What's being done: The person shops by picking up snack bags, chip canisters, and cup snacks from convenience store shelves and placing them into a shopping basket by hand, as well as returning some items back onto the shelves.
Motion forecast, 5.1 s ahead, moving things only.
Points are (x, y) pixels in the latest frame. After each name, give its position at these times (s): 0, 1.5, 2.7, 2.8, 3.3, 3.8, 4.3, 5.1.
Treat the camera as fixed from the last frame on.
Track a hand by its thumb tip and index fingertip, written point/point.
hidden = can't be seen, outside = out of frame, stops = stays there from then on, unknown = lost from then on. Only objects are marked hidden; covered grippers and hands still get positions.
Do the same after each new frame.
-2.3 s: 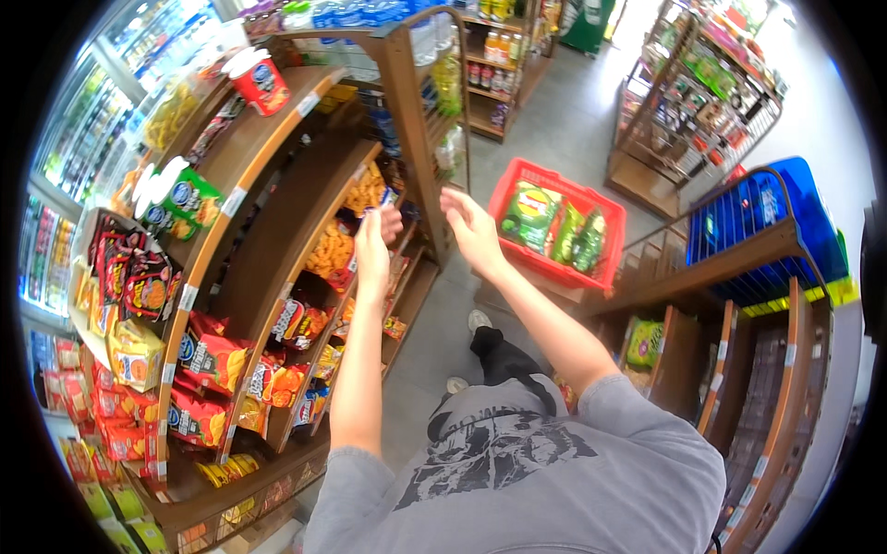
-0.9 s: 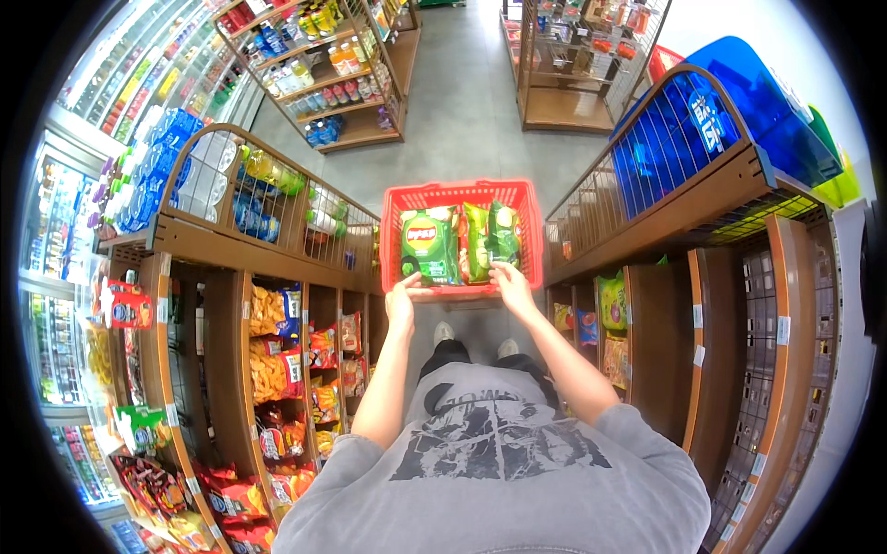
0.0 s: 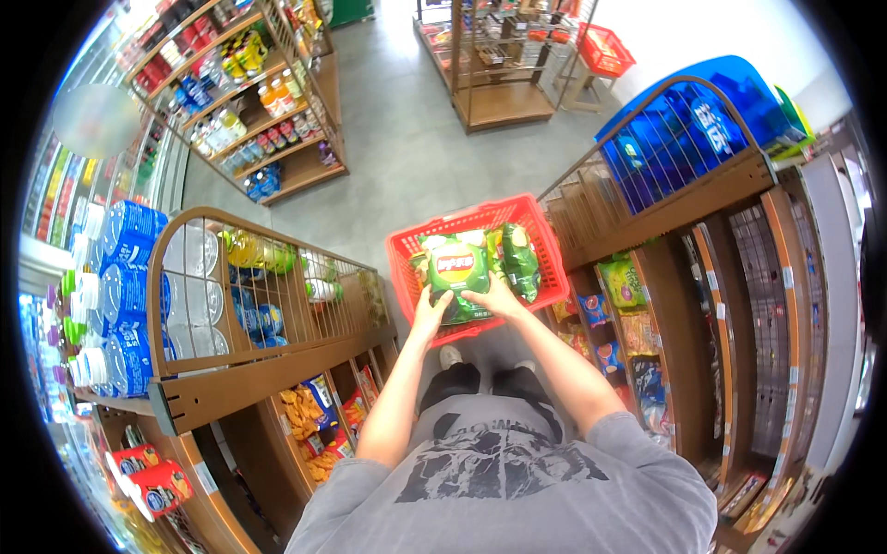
green Lay's chip bag: (456, 276) (612, 387) (675, 321) (682, 312) (682, 304) stops
left hand: (449, 293)/(438, 284) (593, 387)/(589, 370) (667, 301)/(661, 296) (678, 293)/(672, 281) (654, 304)/(661, 291) (603, 352)/(595, 338) (494, 352)/(509, 338) (415, 297)/(422, 286)
right hand: (463, 295)/(473, 272) (603, 402)/(615, 383) (661, 343)/(672, 338) (673, 332)/(687, 330) (656, 333)/(671, 320) (624, 373)/(630, 365) (569, 375)/(570, 365) (508, 306)/(507, 297)

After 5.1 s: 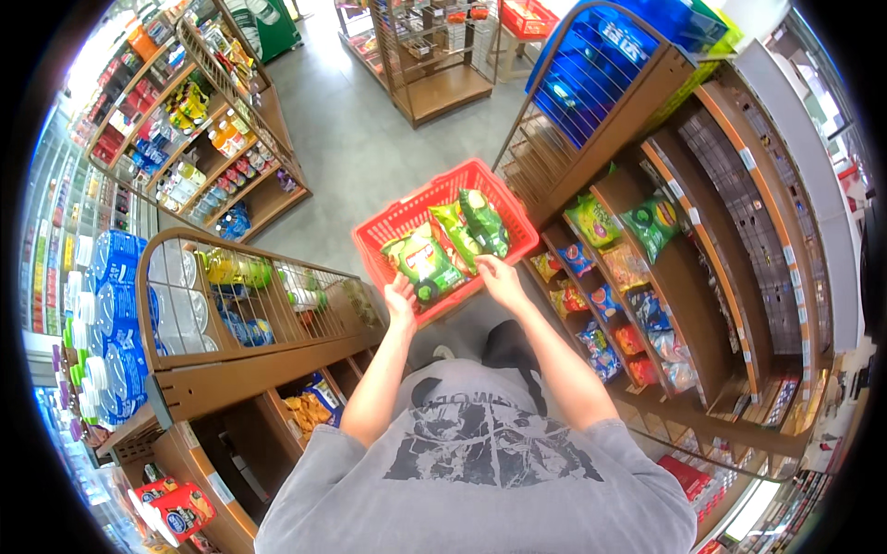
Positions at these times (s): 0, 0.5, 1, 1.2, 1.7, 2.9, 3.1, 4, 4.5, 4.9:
green Lay's chip bag: (423, 263) (421, 268) (425, 266) (420, 262) (443, 247) (611, 322) (626, 338) (645, 361) (663, 334) (692, 296)
left hand: (392, 280)/(398, 270) (412, 286)/(401, 286) (411, 282)/(414, 284) (404, 281)/(411, 279) (423, 264)/(427, 255) (599, 322)/(593, 312) (615, 339)/(609, 328) (636, 355)/(628, 347) (654, 337)/(651, 322) (685, 293)/(684, 272)
right hand: (481, 264)/(479, 257) (442, 263)/(449, 247) (435, 269)/(441, 261) (434, 265)/(437, 255) (452, 269)/(459, 243) (610, 345)/(623, 325) (621, 361)/(635, 343) (640, 378)/(646, 368) (658, 353)/(667, 351) (691, 316)/(708, 313)

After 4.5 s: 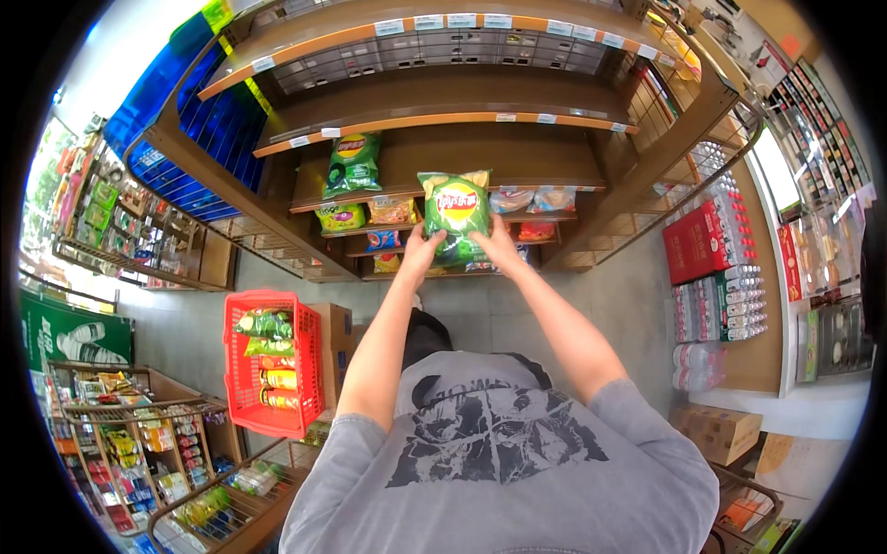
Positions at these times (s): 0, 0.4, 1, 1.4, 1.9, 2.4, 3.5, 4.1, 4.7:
green Lay's chip bag: (456, 216) (444, 158) stops
green Lay's chip bag: (265, 324) (265, 324) (265, 324) (265, 324) (265, 324) (265, 324) (270, 340) (244, 379) (266, 334)
left hand: (445, 231)/(436, 223) (432, 166)/(417, 154) (430, 204)/(419, 183) (421, 273)/(412, 259) (323, 339)/(316, 329) (283, 378)/(280, 371) (285, 353)/(287, 357) (258, 384)/(260, 392) (280, 346)/(278, 342)
right hand: (470, 233)/(487, 215) (461, 171)/(477, 146) (474, 197)/(478, 173) (458, 252)/(452, 239) (361, 294)/(353, 288) (298, 311)/(290, 306) (280, 334)/(280, 310) (259, 373)/(258, 351) (285, 338)/(295, 306)

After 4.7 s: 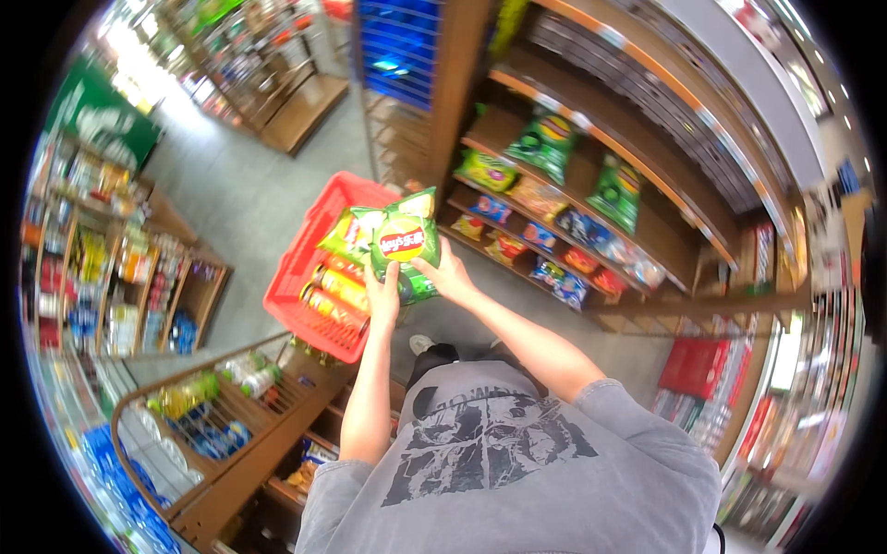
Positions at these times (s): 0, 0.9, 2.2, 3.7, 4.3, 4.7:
green Lay's chip bag: (402, 248) (618, 294) (668, 238) stops
left hand: (394, 263)/(384, 255) (603, 295)/(589, 283) (659, 235)/(651, 219) (497, 292)/(494, 282) (385, 303)/(382, 291) (355, 305)/(350, 296)
right hand: (415, 261)/(433, 234) (619, 310)/(627, 295) (675, 260)/(683, 253) (550, 283)/(546, 274) (456, 266)/(449, 258) (414, 240)/(407, 232)

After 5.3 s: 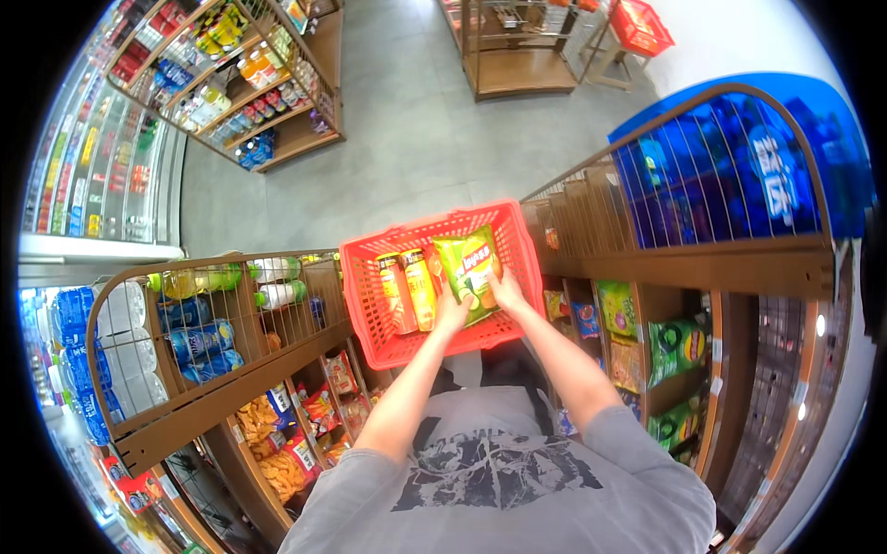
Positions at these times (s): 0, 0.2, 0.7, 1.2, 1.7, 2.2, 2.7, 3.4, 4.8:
lime-yellow Lay's chip bag: (470, 271) (475, 271) (451, 265) (471, 300) (536, 372) (592, 432) (639, 479) (699, 457) (756, 386)
left hand: (469, 294)/(453, 279) (475, 292)/(460, 277) (447, 288)/(438, 273) (456, 330)/(452, 296) (506, 378)/(512, 356) (568, 436)/(573, 414) (619, 480)/(627, 458) (693, 451)/(699, 429) (753, 364)/(766, 336)
right hand: (486, 272)/(500, 262) (490, 274)/(498, 271) (471, 287)/(490, 273) (473, 340)/(495, 313) (525, 400)/(542, 383) (576, 456)/(592, 437) (618, 494)/(632, 476) (679, 477)/(690, 464) (737, 409)/(750, 409)

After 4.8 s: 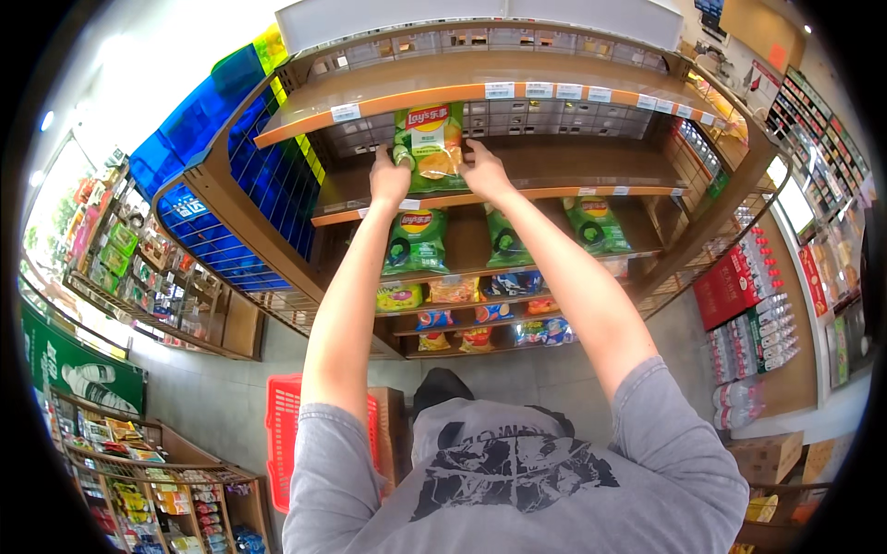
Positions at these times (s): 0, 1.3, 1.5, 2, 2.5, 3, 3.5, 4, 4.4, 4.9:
red Lay's chip bag: (330, 438) (330, 438) (330, 438) (330, 438) (330, 438) (348, 432) (320, 437) (304, 434) (362, 415) (476, 360)
left hand: (404, 159)/(384, 145) (409, 420)/(395, 410) (378, 451)/(367, 443) (332, 476)/(322, 478) (340, 476)/(337, 474) (358, 444)/(358, 447) (332, 449)/(334, 453) (319, 450)/(312, 440) (374, 434)/(360, 420) (484, 383)/(466, 369)
right hand: (458, 164)/(468, 141) (465, 362)/(454, 356) (421, 390)/(411, 387) (353, 399)/(347, 397) (328, 409)/(326, 406) (346, 422)/(356, 406) (325, 432)/(326, 426) (320, 439)/(316, 417) (376, 422)/(378, 396) (500, 372)/(496, 352)

